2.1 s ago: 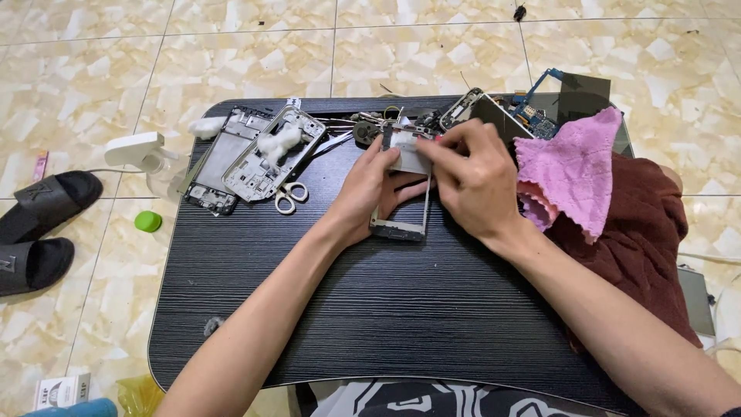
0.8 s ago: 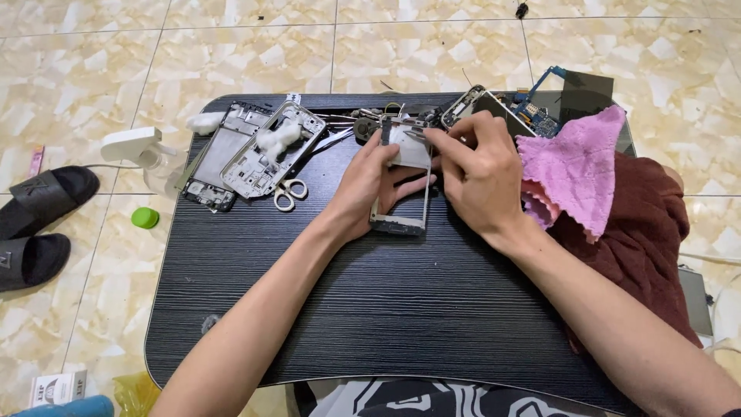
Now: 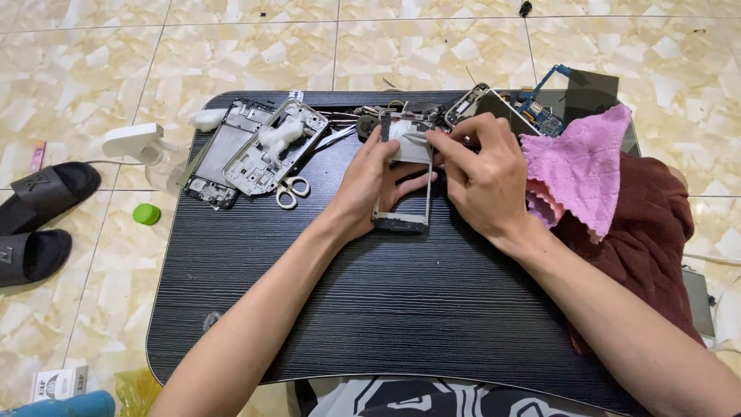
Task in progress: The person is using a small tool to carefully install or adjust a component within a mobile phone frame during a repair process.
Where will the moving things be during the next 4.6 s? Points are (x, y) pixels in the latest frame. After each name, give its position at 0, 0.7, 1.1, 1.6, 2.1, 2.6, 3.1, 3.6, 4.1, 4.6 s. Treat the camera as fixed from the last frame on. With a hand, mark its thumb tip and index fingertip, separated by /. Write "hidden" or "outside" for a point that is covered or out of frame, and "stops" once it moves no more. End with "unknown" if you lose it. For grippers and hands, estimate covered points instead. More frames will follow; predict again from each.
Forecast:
left hand: (397, 139)/(386, 121) (397, 143)/(392, 119) (397, 142)/(391, 121) (399, 139)/(385, 122) (396, 141)/(384, 122) (398, 144)/(390, 121) (395, 146)/(401, 121) (399, 144)/(397, 119) stops

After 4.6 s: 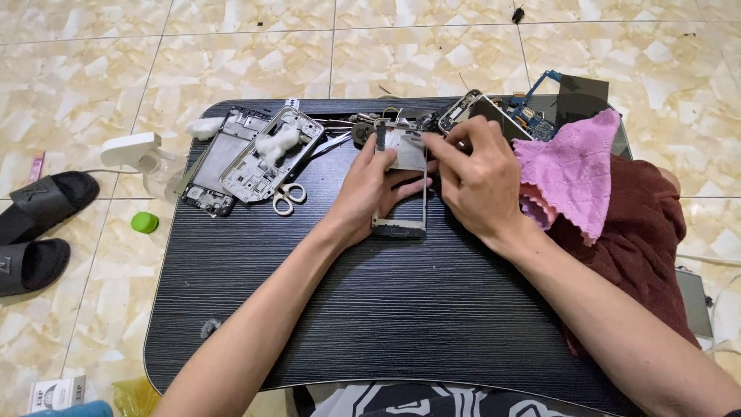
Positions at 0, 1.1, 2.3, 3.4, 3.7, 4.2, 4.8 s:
curved metal tweezers: (433, 141) (434, 139) (414, 164) (416, 158) (417, 160) (430, 143) (423, 154)
left hand: (394, 150)/(389, 125) (393, 151)/(395, 126) (371, 128)/(398, 131) (377, 130)/(397, 132) (389, 138)/(384, 129) (388, 143)/(376, 124) (385, 145)/(367, 130)
right hand: (447, 147)/(424, 142) (449, 142)/(425, 136) (428, 161)/(405, 157) (437, 158)/(408, 157) (433, 157)/(409, 155) (452, 143)/(426, 138) (446, 147)/(418, 145)

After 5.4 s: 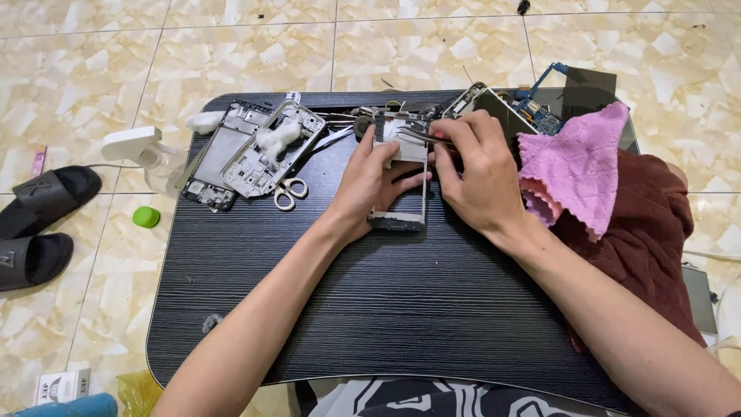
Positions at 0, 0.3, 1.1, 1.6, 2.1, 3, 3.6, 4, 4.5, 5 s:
left hand: (394, 143)/(389, 118) (398, 145)/(403, 121) (398, 148)/(389, 123) (402, 147)/(400, 119) (402, 148)/(398, 120) (406, 147)/(392, 120) (402, 149)/(402, 120) (403, 150)/(405, 120) (402, 151)/(411, 124) (402, 150)/(411, 124)
right hand: (442, 142)/(433, 128) (444, 139)/(434, 133) (442, 140)/(432, 138) (443, 140)/(430, 138) (445, 140)/(431, 137) (443, 141)/(426, 140) stops

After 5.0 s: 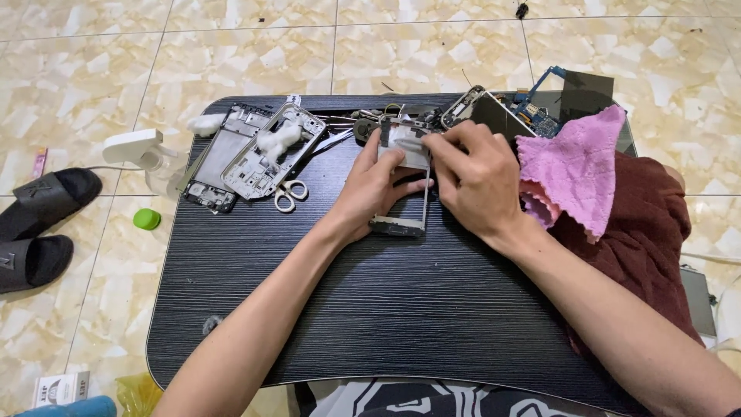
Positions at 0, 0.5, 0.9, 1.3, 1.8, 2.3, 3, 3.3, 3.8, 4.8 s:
left hand: (401, 153)/(411, 126) (401, 153)/(401, 123) (402, 153)/(406, 124) (402, 155)/(410, 129) (402, 152)/(386, 127) (402, 152)/(399, 124) (404, 152)/(407, 124) (403, 154)/(408, 124) (403, 153)/(405, 124) (403, 152)/(398, 123)

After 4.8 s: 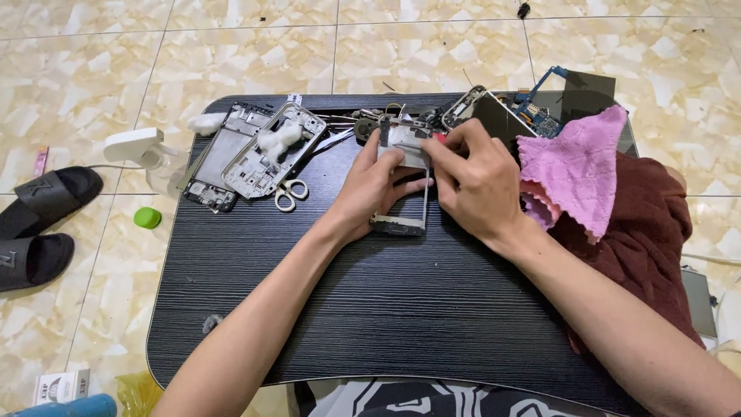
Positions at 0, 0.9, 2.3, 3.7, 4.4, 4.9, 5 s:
left hand: (404, 152)/(399, 123) (403, 152)/(395, 124) (403, 153)/(409, 125) (403, 155)/(406, 124) (396, 149)/(395, 124) (392, 141)/(395, 116) (391, 140)/(394, 112)

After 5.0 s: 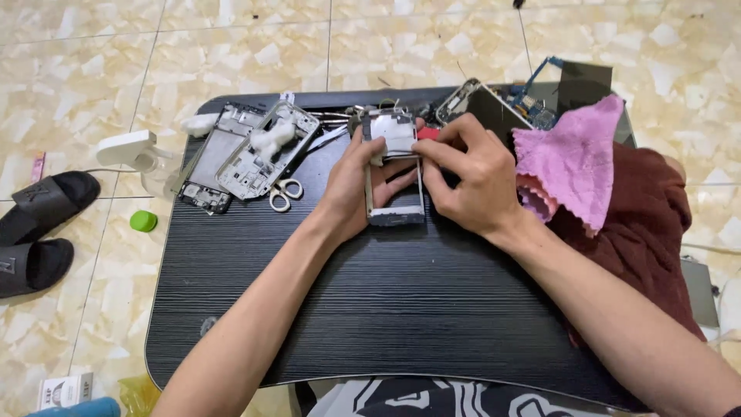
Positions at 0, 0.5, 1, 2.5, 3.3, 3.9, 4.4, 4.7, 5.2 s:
curved metal tweezers: (417, 154) (411, 159) (417, 164) (428, 136) (432, 132) (432, 130) (424, 139) (419, 146) (416, 149)
left hand: (384, 137)/(387, 108) (373, 128)/(387, 114) (360, 120)/(403, 116) (371, 121)/(415, 131) (382, 127)/(421, 138) (381, 126)/(421, 138) (381, 124)/(412, 131) (376, 125)/(406, 131) (384, 126)/(405, 125)
right hand: (427, 154)/(415, 150) (419, 163)/(403, 156) (427, 162)/(414, 161) (432, 141)/(420, 135) (436, 139)/(422, 133) (437, 134)/(424, 128) (430, 145)/(414, 138) (426, 149)/(408, 144) (423, 152)/(404, 145)

